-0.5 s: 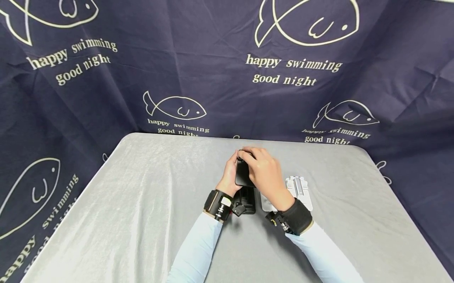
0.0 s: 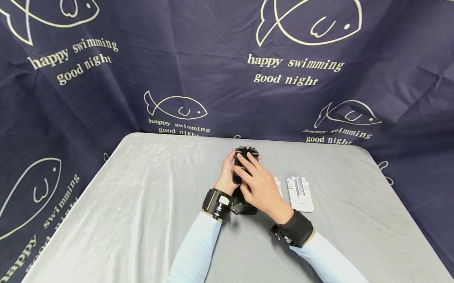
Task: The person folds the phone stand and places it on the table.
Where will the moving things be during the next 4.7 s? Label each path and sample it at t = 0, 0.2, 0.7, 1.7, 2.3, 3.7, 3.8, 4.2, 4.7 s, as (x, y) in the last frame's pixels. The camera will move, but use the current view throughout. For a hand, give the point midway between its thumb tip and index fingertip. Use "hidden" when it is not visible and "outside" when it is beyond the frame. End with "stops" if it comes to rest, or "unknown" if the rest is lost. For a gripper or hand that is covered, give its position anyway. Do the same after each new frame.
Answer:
black folding phone stand: (245, 165) (246, 166) (245, 165) (248, 165) (247, 163) (227, 174) (223, 178) (216, 190) (216, 193)
left hand: (242, 150) (243, 150) (241, 150) (241, 146) (235, 146) (218, 172) (213, 173) (207, 182) (207, 186)
right hand: (237, 174) (237, 176) (236, 177) (269, 140) (254, 153) (232, 166) (228, 169) (221, 182) (220, 186)

